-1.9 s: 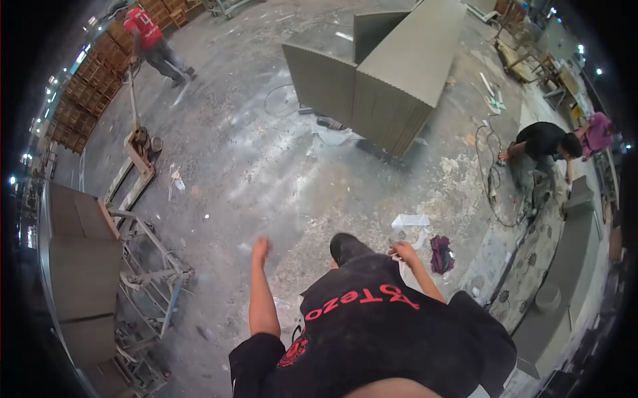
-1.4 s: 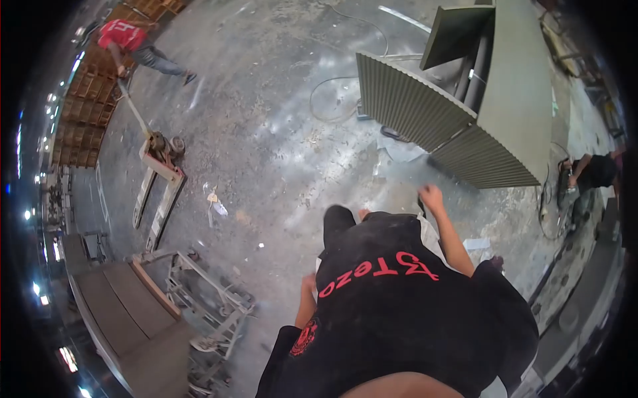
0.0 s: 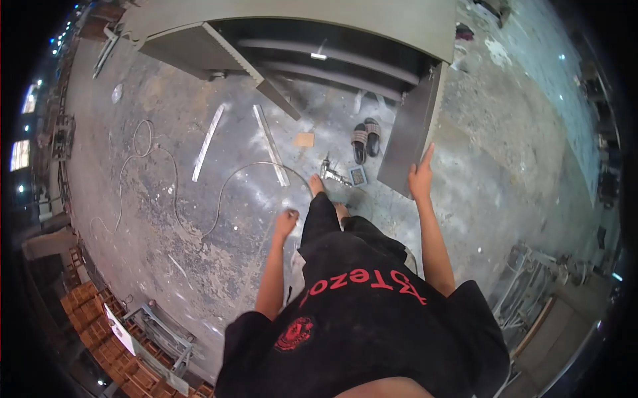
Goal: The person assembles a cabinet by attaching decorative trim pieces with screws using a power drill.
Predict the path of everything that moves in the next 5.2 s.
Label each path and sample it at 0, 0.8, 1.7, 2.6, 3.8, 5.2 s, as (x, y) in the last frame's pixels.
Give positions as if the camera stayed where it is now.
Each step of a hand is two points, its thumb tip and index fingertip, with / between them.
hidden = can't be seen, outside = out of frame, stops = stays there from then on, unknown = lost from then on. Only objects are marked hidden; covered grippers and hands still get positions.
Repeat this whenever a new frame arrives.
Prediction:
worn silver power drill: (332, 172) (332, 172) (326, 169) (325, 171) (313, 152) (318, 122)
silver screw: hidden hidden hidden hidden (275, 124) (287, 81)
left hand: (297, 213)/(295, 213) (269, 113)/(254, 105) (303, 147)/(303, 148) (312, 168)/(310, 166) (267, 126)/(273, 123) (252, 89)/(252, 78)
right hand: (415, 167)/(435, 145) (340, 173)/(344, 165) (331, 180)/(331, 169) (332, 173)/(333, 163) (304, 164)/(305, 155) (309, 128)/(309, 127)

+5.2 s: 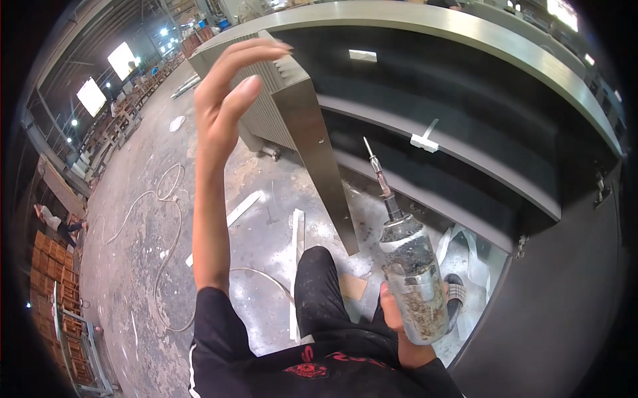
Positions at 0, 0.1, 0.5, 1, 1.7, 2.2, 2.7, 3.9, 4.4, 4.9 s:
worn silver power drill: (412, 277) (413, 278) (401, 280) (389, 270) (385, 267) (385, 267) (388, 268) (384, 266) (406, 262) (414, 250)
ribbed grey cabinet door with metal edge trim: (304, 139) (309, 140) (312, 144) (317, 152) (318, 153) (317, 151) (318, 150) (318, 151) (323, 154) (324, 158)
silver screw: (368, 146) (367, 146) (350, 155) (335, 161) (332, 154) (332, 152) (333, 151) (330, 147) (332, 144) (335, 142)
left hand: (255, 83)/(273, 60) (282, 79)/(304, 64) (298, 98)/(315, 81) (301, 106)/(311, 81) (304, 107)/(314, 82) (303, 107)/(315, 81) (304, 105)/(314, 80) (304, 105)/(313, 80) (305, 113)/(313, 83) (302, 106)/(312, 85)
right hand: (386, 286)/(387, 284) (387, 287)/(388, 280) (377, 282)/(387, 264) (361, 280)/(374, 252) (358, 282)/(372, 250) (356, 281)/(372, 253) (363, 282)/(378, 252) (364, 274)/(380, 254) (376, 284)/(397, 261) (369, 285)/(394, 246)

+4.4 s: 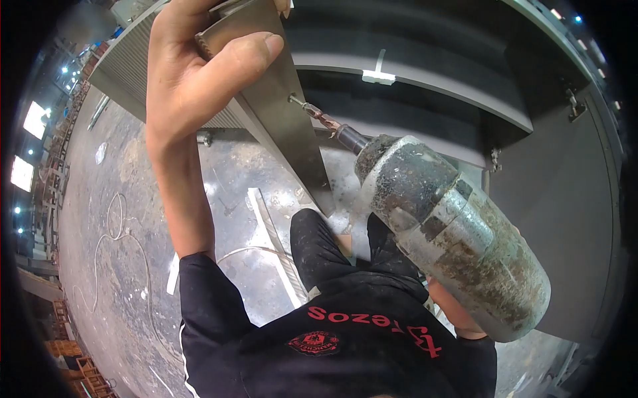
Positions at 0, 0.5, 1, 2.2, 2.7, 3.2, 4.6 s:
worn silver power drill: (449, 229) (459, 214) (469, 200) (464, 203) (458, 200) (453, 197) (451, 192)
ribbed grey cabinet door with metal edge trim: (274, 119) (257, 130) (221, 148) (231, 142) (229, 146) (226, 144) (248, 136)
silver screw: (297, 101) (281, 102) hidden (274, 103) (268, 103) (275, 103) (287, 94)
left hand: (264, 57)/(265, 8) (258, 46)/(267, 9) (283, 39)/(283, 1) (268, 30)/(264, 12) (270, 35)/(261, 15) (271, 33)/(257, 16) (267, 30)/(266, 14)
right hand: (419, 264)/(440, 232) (413, 270)/(435, 217) (386, 234)/(397, 186) (422, 256)/(431, 223) (420, 249)/(426, 219) (414, 252)/(424, 217) (414, 243)/(412, 222)

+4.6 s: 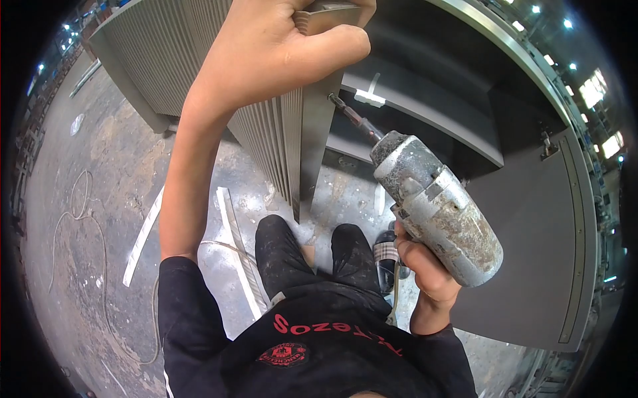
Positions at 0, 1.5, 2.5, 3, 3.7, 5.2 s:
worn silver power drill: (436, 206) (434, 205) (408, 235) (354, 247) (351, 245) (349, 248)
ribbed grey cabinet door with metal edge trim: (287, 124) (300, 123) (318, 124) (333, 137) (322, 134) (319, 151)
silver screw: (331, 97) (333, 94) (326, 81) stops
left hand: (335, 36)/(338, 22) (358, 40)/(349, 25) (370, 48)/(352, 39) (399, 34)/(360, 19) (367, 28)/(362, 27) (365, 76)/(373, 29)
right hand: (399, 248)/(400, 229) (406, 239)/(406, 218) (385, 260)/(390, 244) (347, 262)/(354, 242) (345, 257)/(352, 240) (351, 261)/(358, 242)

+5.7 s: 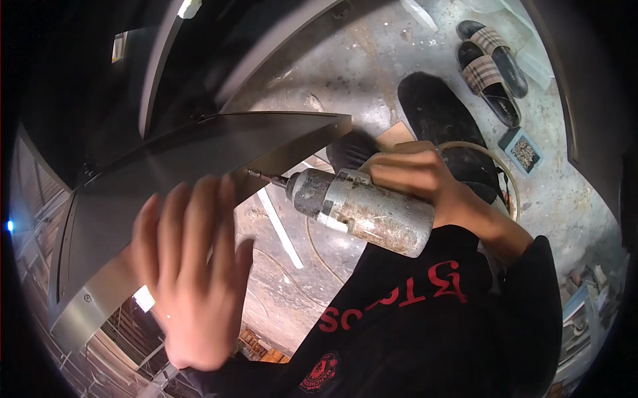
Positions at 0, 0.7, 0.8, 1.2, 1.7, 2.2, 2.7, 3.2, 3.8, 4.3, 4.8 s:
worn silver power drill: (361, 210) (360, 203) (360, 204) (360, 199) (363, 206) (363, 202) (362, 204) (366, 187) (372, 181) (362, 193) (364, 189)
ribbed grey cabinet door with metal edge trim: (169, 179) (163, 198) (165, 199) (164, 202) (164, 199) (165, 198) (163, 199) (162, 199) (158, 203) (165, 196) (165, 194)
left hand: (223, 244)/(211, 190) (233, 202)/(232, 168) (234, 201)/(234, 168) (233, 204)/(235, 170) (238, 197)/(234, 169) stops
right hand: (382, 221)/(370, 183) (385, 218)/(369, 174) (391, 222)/(363, 172) (394, 221)/(363, 173) (384, 216)/(382, 183) (382, 215)/(388, 183) (393, 208)/(368, 169) (393, 201)/(368, 159) (399, 202)/(371, 150) (391, 209)/(369, 160) (396, 207)/(372, 155)

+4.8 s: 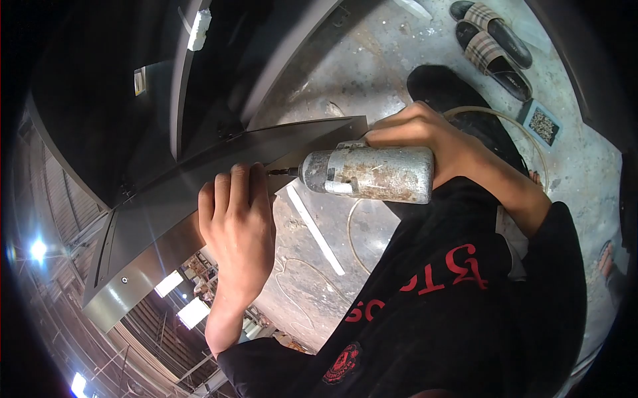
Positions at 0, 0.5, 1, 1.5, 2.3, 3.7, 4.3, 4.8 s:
worn silver power drill: (366, 172) (366, 180) (366, 176) (363, 173) (366, 174) (374, 174) (415, 183) (459, 66)
ribbed grey cabinet door with metal edge trim: (192, 192) (193, 191) (193, 189) (192, 191) (191, 189) (192, 190) (191, 204) (192, 209)
left hand: (256, 193)/(253, 166) (262, 192)/(259, 169) (263, 194)/(259, 169) (263, 195)/(259, 170) (262, 194)/(259, 170) (264, 194)/(259, 170) (276, 216)/(267, 197) (337, 237)/(333, 232)
right hand: (402, 187)/(365, 139) (398, 181)/(363, 142) (399, 182)/(369, 147) (405, 191)/(358, 142) (406, 188)/(360, 139) (410, 191)/(371, 143) (442, 194)/(416, 153) (476, 83)/(471, 59)

